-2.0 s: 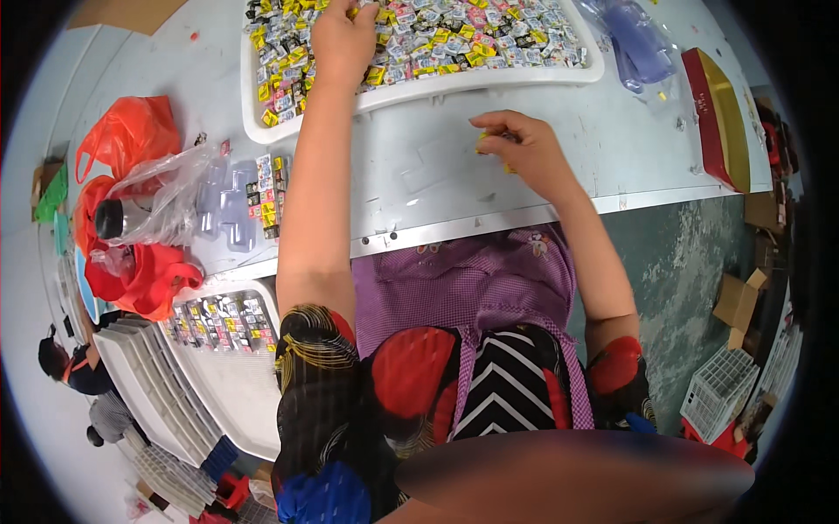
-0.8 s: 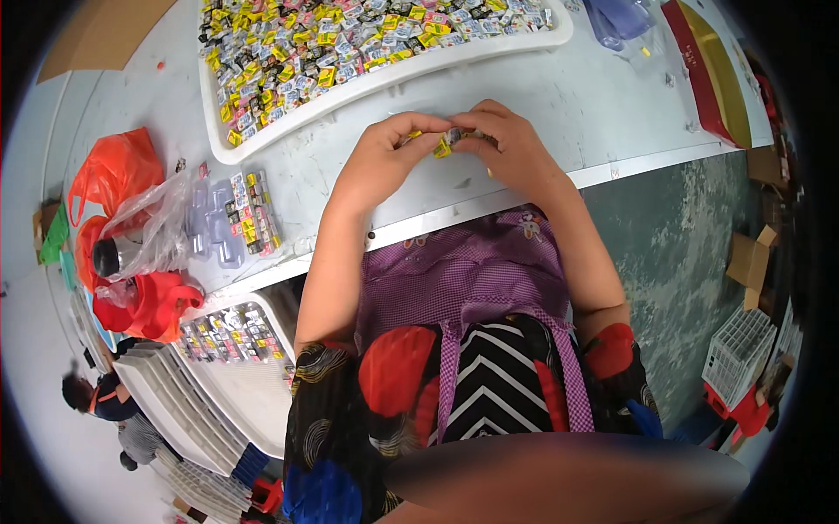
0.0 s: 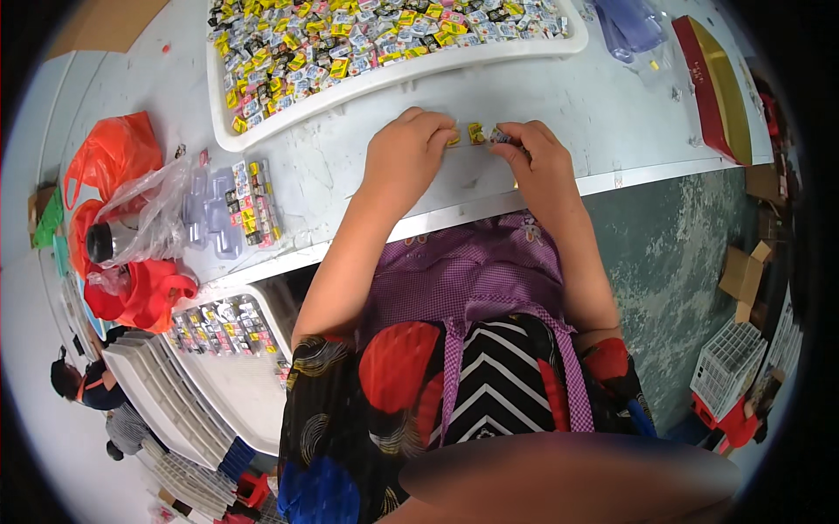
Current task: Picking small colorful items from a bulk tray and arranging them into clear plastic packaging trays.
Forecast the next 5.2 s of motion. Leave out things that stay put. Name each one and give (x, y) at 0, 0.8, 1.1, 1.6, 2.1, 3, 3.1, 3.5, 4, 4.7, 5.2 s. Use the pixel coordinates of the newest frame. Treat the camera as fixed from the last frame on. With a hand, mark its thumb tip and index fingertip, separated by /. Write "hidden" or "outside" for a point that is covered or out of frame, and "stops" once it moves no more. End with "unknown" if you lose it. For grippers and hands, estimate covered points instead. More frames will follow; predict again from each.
small white and blue packet: (498, 135) (470, 175) (464, 187) (465, 139) (450, 134) (463, 128) stops
small yellow packet: hidden hidden hidden hidden hidden (540, 131) (523, 131) (523, 134) (528, 118) stops
small white and blue packet: hidden hidden hidden hidden hidden hidden hidden hidden hidden (388, 32) (350, 46)
left hand: (446, 135)/(447, 127) (458, 164)/(461, 124) (454, 179)/(456, 134) (420, 150)/(439, 129) (428, 148)/(440, 135) (410, 128)/(416, 111) (407, 129)/(414, 111) (412, 134)/(416, 117) (333, 62)/(349, 58) (393, 41)/(379, 24) (356, 63)/(343, 38)
right hand: (496, 147)/(499, 130) (477, 184)/(472, 150) (465, 206)/(462, 179) (470, 155)/(469, 133) (469, 146)/(462, 131) (542, 97)/(532, 94) (539, 96)/(534, 89) (521, 148)/(520, 126) (528, 130)/(527, 108) (453, 23)/(443, 9) (464, 20)/(467, 13)

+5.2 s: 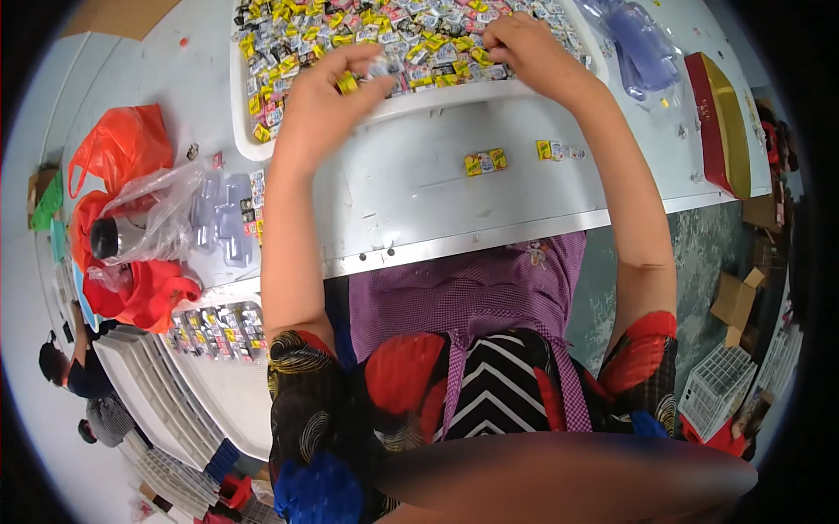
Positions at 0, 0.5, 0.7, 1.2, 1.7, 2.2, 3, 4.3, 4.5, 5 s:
clear plastic packaging tray: (468, 164) (468, 164) (460, 162) (468, 158) (475, 166) (473, 168) (479, 177) (485, 173) (476, 176) (477, 183)
small white and blue packet: (384, 67) (387, 155) (394, 158) (401, 159) (428, 173) (455, 181) (467, 185) stops
small pink packet: hidden hidden hidden (466, 160) (475, 178) stops
small black packet: hidden hidden hidden hidden hidden hidden hidden (444, 56) (441, 53) (448, 93)
left hand: (389, 85)/(376, 57) (401, 174)/(389, 139) (409, 179)/(398, 143) (410, 180)/(403, 143) (432, 189)/(431, 159) (450, 194)/(448, 169) (458, 199)/(457, 173) (418, 81)/(412, 69) (446, 54)/(440, 41) (437, 97)/(435, 83)
right hand: (492, 51)/(496, 44) (458, 163)/(455, 155) (456, 166)/(455, 161) (469, 165)/(466, 154) (512, 149)/(508, 130) (536, 63)/(535, 49) (485, 45)/(484, 34) (509, 175)/(505, 162) (493, 181)/(487, 169) (463, 195)/(458, 185)

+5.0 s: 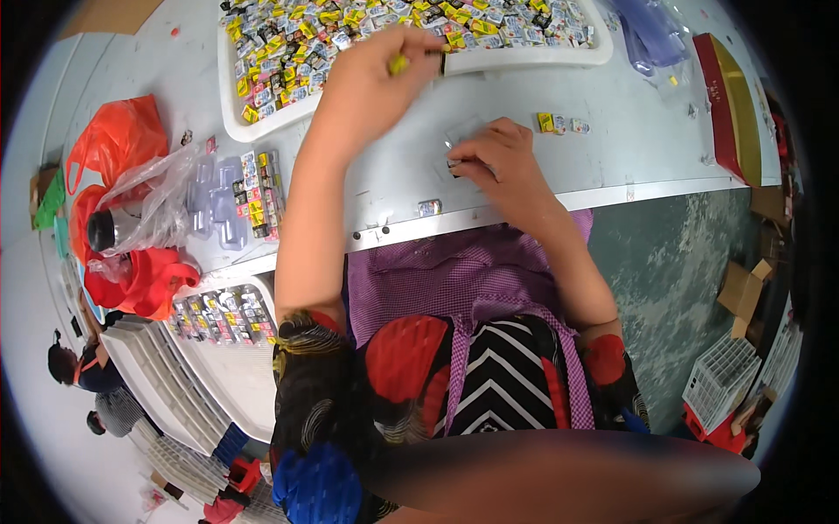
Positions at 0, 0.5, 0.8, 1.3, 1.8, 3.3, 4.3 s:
clear plastic packaging tray: (475, 157) (466, 161) (470, 161) (474, 155) (464, 160) (471, 157) (461, 130)
small yellow packet: (545, 122) (545, 122) (545, 122) (545, 122) (545, 122) (566, 115) (473, 108)
small black packet: (439, 63) (452, 166) (454, 169) (431, 180) stops
left hand: (428, 68)/(427, 54) (446, 171)/(439, 167) (446, 172)/(437, 170) (440, 174)/(434, 153) (422, 172)/(418, 156) (370, 181)/(379, 160) (434, 125)/(431, 113)
right hand: (460, 170)/(455, 159) (472, 161)/(460, 149) (480, 168)/(469, 152) (473, 204)/(458, 162) (457, 219)/(450, 164) (561, 130)/(562, 106) (477, 120)/(466, 100)

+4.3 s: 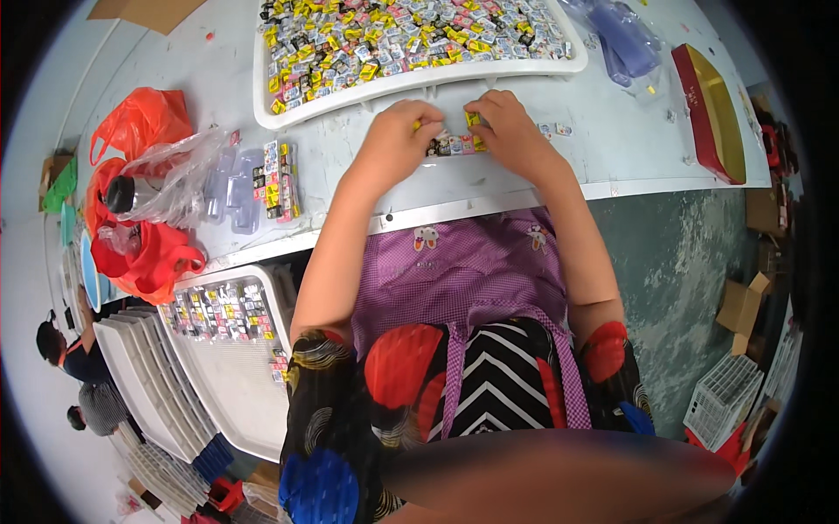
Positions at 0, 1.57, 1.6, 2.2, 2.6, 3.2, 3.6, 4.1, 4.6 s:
clear plastic packaging tray: (461, 138) (461, 141) (460, 142) (453, 146) (455, 148) (455, 148) (449, 157) (442, 150) (365, 156)
left hand: (437, 131)/(435, 121) (413, 162)/(440, 140) (413, 162)/(440, 140) (419, 165)/(442, 143) (417, 169)/(439, 147) (410, 171)/(434, 149) (395, 142)/(401, 122) (433, 144)/(429, 133) (332, 158)/(331, 158)
right hand: (475, 131)/(466, 112) (462, 21)/(463, 13) (462, 24)/(464, 16) (453, 123)/(447, 108) (456, 143)/(448, 123) (448, 176)/(440, 128) (443, 187)/(435, 133) (455, 168)/(456, 109) (493, 143)/(494, 92)

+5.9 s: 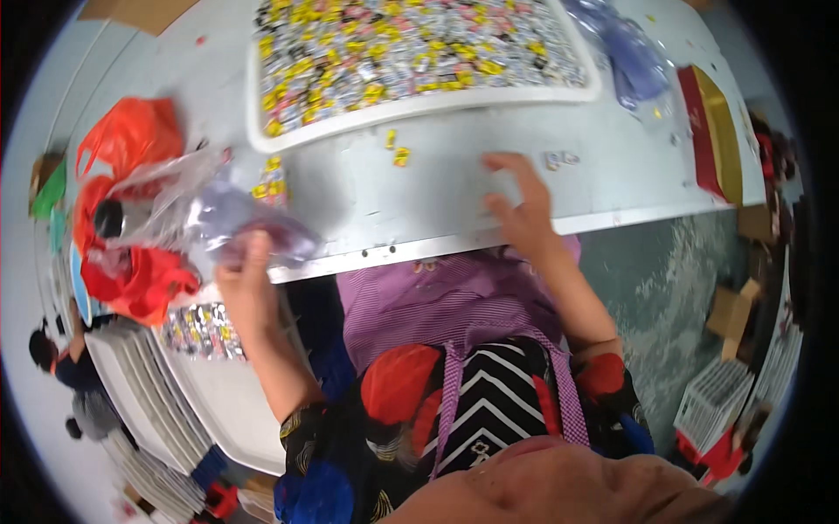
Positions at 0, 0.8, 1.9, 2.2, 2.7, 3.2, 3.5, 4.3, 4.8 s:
stack of clear plastic trays: (252, 225) (414, 199) (418, 208) (444, 206) (402, 204) (439, 215) (395, 208) (337, 184) (333, 184)
clear plastic packaging tray: hidden hidden hidden (498, 199) (538, 197) (585, 179) stops
clear plastic packaging tray: hidden hidden hidden hidden hidden (482, 216) (505, 196) (530, 179) (530, 179)
clear plastic packaging tray: hidden hidden hidden hidden hidden hidden hidden (447, 186) (448, 214)
left hand: (260, 235)/(258, 227) (411, 196)/(416, 188) (420, 211)/(424, 202) (454, 214)/(448, 202) (394, 202)/(400, 193) (438, 220)/(435, 213) (395, 206)/(393, 201) (333, 187)/(303, 145) (457, 282)/(455, 241)
right hand: (477, 201)/(485, 159) (631, 164)/(657, 154) (580, 186)/(583, 169) (510, 197)/(517, 176) (531, 184)/(533, 171) (485, 213)/(487, 205) (506, 195)/(523, 167) (452, 210)/(470, 165) (510, 222)/(506, 201)

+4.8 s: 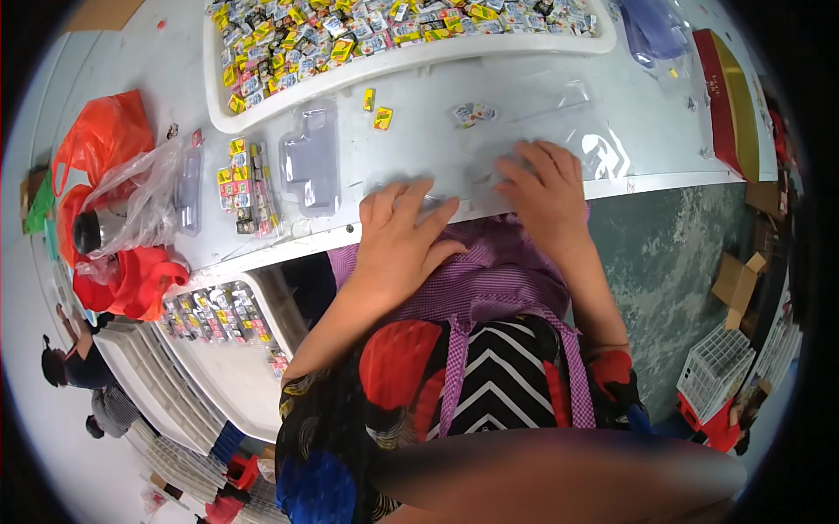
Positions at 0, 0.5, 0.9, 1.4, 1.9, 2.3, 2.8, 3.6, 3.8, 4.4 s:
clear plastic packaging tray: (439, 177) (439, 160) (433, 155) (423, 150) (419, 146) (419, 146) (419, 146) (410, 151) (409, 148) (406, 143)
small yellow packet: (383, 118) (383, 118) (383, 118) (383, 118) (387, 114) (387, 113) (388, 112) (413, 157) (411, 146) (411, 146)
small yellow packet: (368, 100) (368, 100) (368, 100) (368, 100) (368, 100) (386, 98) (384, 102) (380, 109) (380, 109) (388, 106)
left hand: (453, 250)/(449, 207) (447, 236)/(455, 214) (390, 218)/(413, 213) (380, 213)/(393, 215) (374, 126)/(389, 102) (381, 110)/(385, 93) (383, 125)/(387, 107) (398, 160)/(406, 153) (394, 146)/(402, 132) (372, 116)/(384, 92)
right hand: (510, 183)/(504, 161) (472, 134)/(471, 107) (465, 126)/(452, 106) (431, 144)/(420, 126) (494, 112)/(476, 86) (463, 125)/(443, 105) (447, 144)/(433, 131) (449, 164)/(428, 152) (449, 169)/(431, 159) (415, 163)/(405, 127)

